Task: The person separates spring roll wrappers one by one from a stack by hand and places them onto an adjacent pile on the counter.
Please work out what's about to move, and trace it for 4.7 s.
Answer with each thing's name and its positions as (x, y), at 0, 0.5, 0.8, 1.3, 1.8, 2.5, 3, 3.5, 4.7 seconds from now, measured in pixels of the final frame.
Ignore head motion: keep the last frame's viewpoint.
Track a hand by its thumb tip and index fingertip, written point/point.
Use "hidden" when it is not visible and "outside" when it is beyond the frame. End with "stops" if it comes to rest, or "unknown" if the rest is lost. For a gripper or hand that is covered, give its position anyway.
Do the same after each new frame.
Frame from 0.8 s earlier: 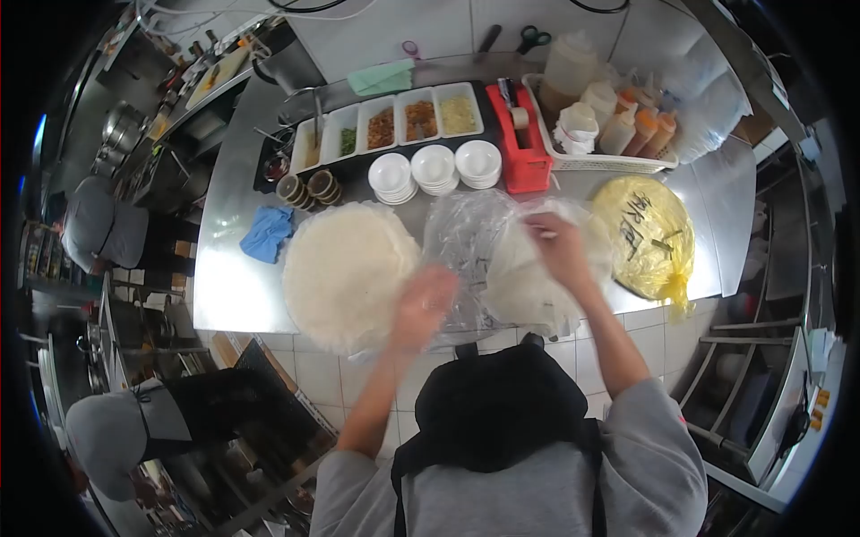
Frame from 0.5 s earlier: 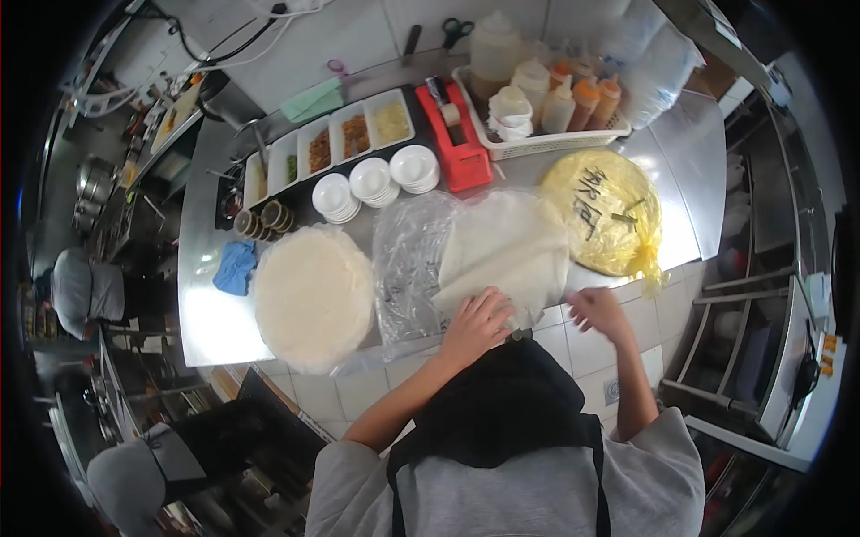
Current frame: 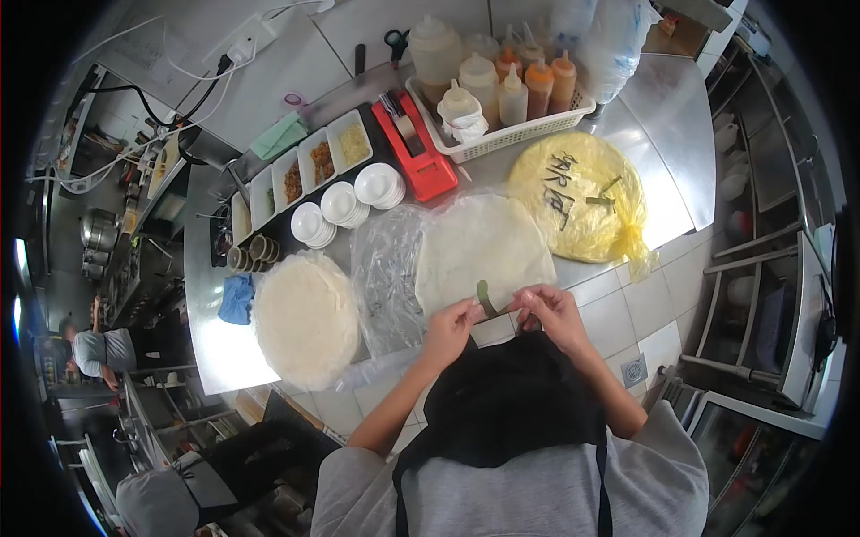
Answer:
thin round spring roll wrapper: (484, 255) (484, 254) (485, 251) (483, 246) (453, 234) (255, 329) (291, 322) (298, 320) (292, 330)
left hand: (479, 310)/(478, 305) (482, 298)/(484, 295) (482, 292)/(484, 292) (469, 281)/(470, 285) (397, 237)/(401, 233) (206, 347)/(198, 337) (277, 357)/(247, 341) (481, 324)/(480, 307) (297, 362)/(308, 368)
right hand: (525, 295)/(516, 299) (489, 284)/(490, 274) (487, 278)/(486, 265) (495, 281)/(497, 274) (526, 233)/(530, 198) (296, 279)/(270, 238) (327, 284)/(306, 264) (562, 209)/(565, 189) (320, 299)/(318, 263)

